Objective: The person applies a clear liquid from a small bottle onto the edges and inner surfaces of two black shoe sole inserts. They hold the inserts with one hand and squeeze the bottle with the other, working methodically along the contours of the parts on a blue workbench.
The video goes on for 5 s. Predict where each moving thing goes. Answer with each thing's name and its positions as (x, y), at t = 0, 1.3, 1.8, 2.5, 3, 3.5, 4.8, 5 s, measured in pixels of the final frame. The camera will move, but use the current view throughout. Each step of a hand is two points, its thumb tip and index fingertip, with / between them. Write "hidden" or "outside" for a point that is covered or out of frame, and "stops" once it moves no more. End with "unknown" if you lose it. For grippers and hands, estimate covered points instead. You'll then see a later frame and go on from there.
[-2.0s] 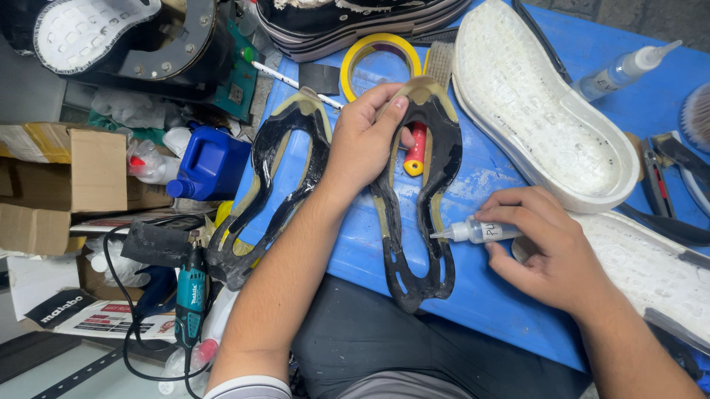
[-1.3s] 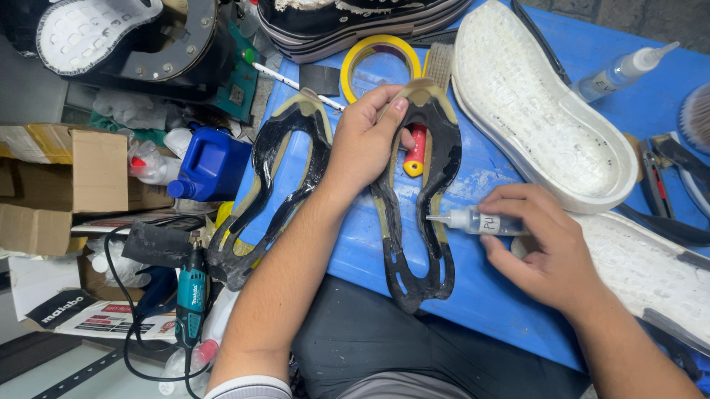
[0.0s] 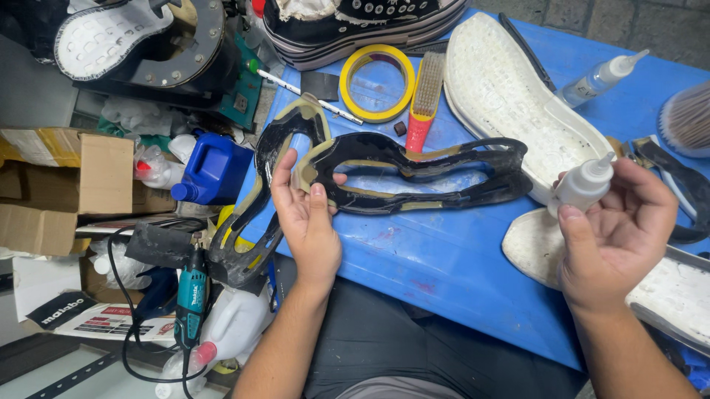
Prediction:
black and tan sole insert: (410, 175) (400, 205) (402, 204) (404, 201) (410, 201) (408, 206) stops
small squeeze bottle labeled PU: (584, 185) (479, 204) (481, 201) (490, 195) (493, 198) (488, 201) (484, 206) (488, 200)
left hand: (319, 184)/(292, 150) (341, 263)/(327, 216) (342, 260)/(330, 214) (340, 235)/(321, 195) (383, 209)/(385, 171) (385, 215)/(387, 186) stops
right hand: (569, 209)/(622, 176) (469, 216)/(482, 182) (472, 215)/(482, 182) (482, 211)/(495, 175) (483, 213)/(497, 178) (480, 216)/(493, 182) (478, 219)/(490, 184) (481, 215)/(495, 181)

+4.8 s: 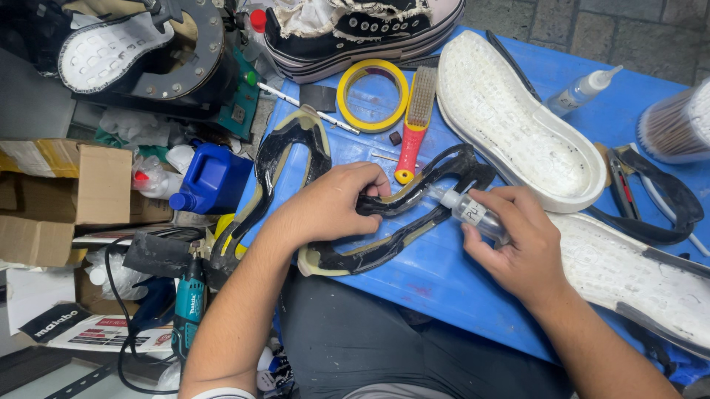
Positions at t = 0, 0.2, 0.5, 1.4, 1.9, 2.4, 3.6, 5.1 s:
black and tan sole insert: (397, 214) (397, 213) (396, 213) (396, 212) (398, 213) (399, 215) (398, 220) (405, 199)
small squeeze bottle labeled PU: (473, 213) (476, 207) (465, 220) (455, 226) (453, 227) (446, 226) (443, 243) (451, 219)
left hand: (376, 222)/(378, 195) (377, 221)/(377, 195) (376, 222)/(378, 195) (378, 221)/(380, 193) (381, 223)/(382, 194) (384, 227)/(387, 198) (382, 197)/(394, 207) (376, 195)/(396, 194)
right hand: (467, 225)/(477, 192) (470, 221)/(482, 189) (460, 232)/(467, 197) (450, 238)/(457, 202) (448, 241)/(453, 206) (442, 245)/(446, 208) (441, 256)/(445, 222) (452, 238)/(450, 204)

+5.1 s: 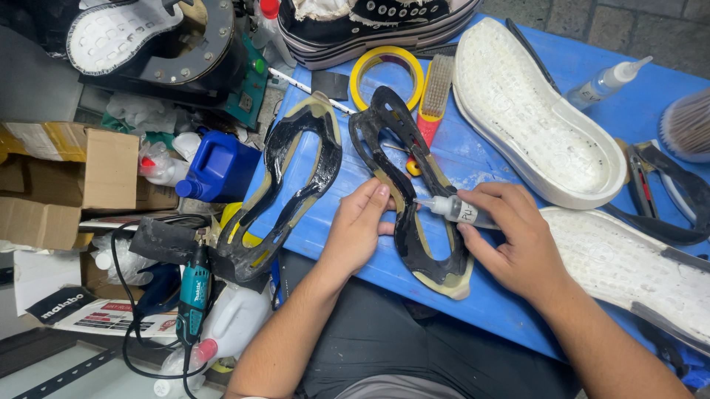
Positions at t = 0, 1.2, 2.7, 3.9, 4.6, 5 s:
small squeeze bottle labeled PU: (463, 212) (459, 222) (459, 225) (456, 232) (443, 243) (441, 242)
left hand: (385, 186)/(405, 186) (393, 185)/(402, 197) (392, 181)/(404, 185) (392, 181)/(403, 190) (397, 178)/(407, 189) (399, 178)/(407, 189)
right hand: (462, 231)/(462, 196) (460, 239)/(459, 204) (464, 242)/(459, 210) (465, 248)/(454, 216) (455, 257)/(443, 228) (453, 255)/(441, 225)

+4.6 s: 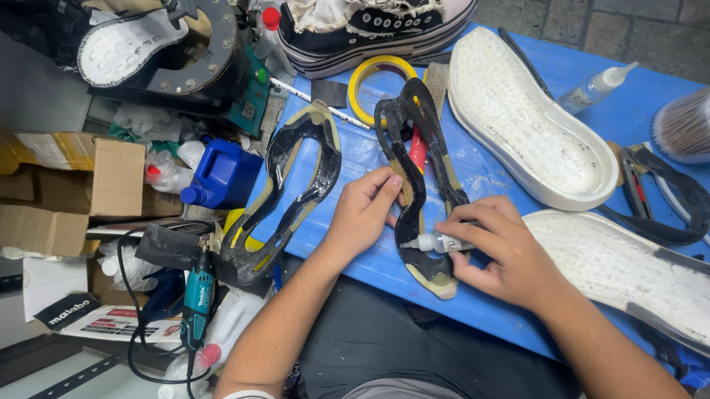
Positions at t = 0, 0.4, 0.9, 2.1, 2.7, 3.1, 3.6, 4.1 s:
small squeeze bottle labeled PU: (443, 243) (441, 242) (444, 246) (447, 247) (459, 247) (459, 249) (462, 250) (454, 237)
right hand: (455, 257)/(443, 228) (453, 255)/(441, 225) (457, 261)/(441, 233) (460, 262)/(443, 235) (474, 262)/(454, 235) (473, 263)/(452, 237) (476, 265)/(455, 239) (466, 254)/(452, 228)

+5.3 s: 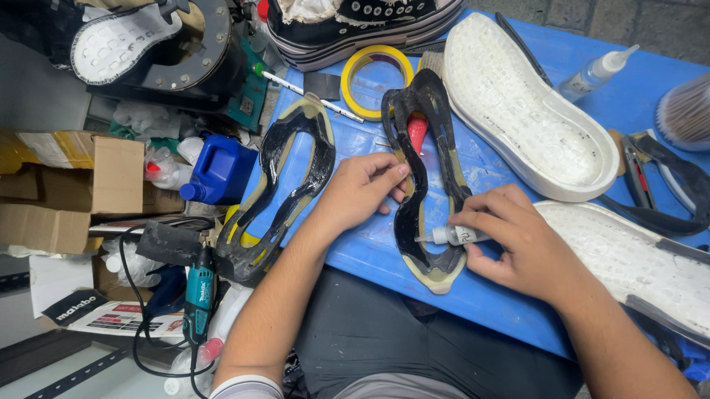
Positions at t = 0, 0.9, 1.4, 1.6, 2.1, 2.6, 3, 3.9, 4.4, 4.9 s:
small squeeze bottle labeled PU: (458, 235) (461, 242) (463, 244) (459, 238) (464, 246) (461, 250) (464, 252) (479, 251) (479, 252) (476, 246)
right hand: (470, 252)/(453, 224) (472, 256)/(454, 227) (473, 258)/(455, 230) (470, 254)/(453, 225) (476, 260)/(455, 235) (473, 264)/(453, 238) (477, 267)/(454, 241) (495, 267)/(471, 240) (496, 268)/(472, 241) (493, 262)/(471, 234)

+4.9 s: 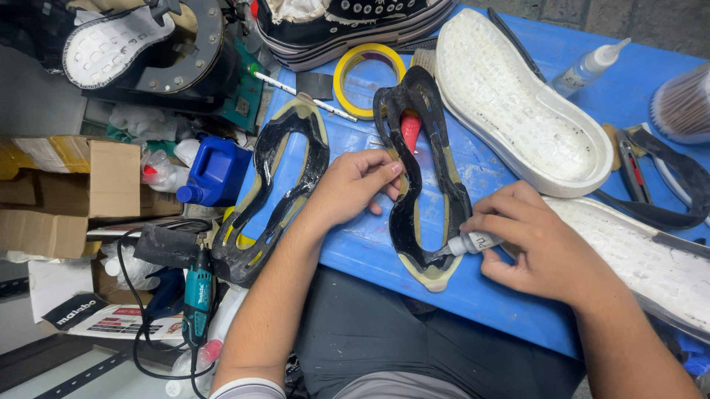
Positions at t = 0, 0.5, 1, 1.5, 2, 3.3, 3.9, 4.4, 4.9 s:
small squeeze bottle labeled PU: (473, 243) (469, 244) (467, 246) (468, 245) (478, 240) (507, 256) (496, 270) (495, 275) (492, 280)
right hand: (490, 259)/(467, 231) (484, 261)/(462, 234) (485, 261)/(462, 235) (482, 262)/(459, 234) (494, 258)/(471, 230) (503, 273)/(507, 237) (489, 283)/(497, 249) (489, 286)/(501, 255) (484, 289)/(500, 260)

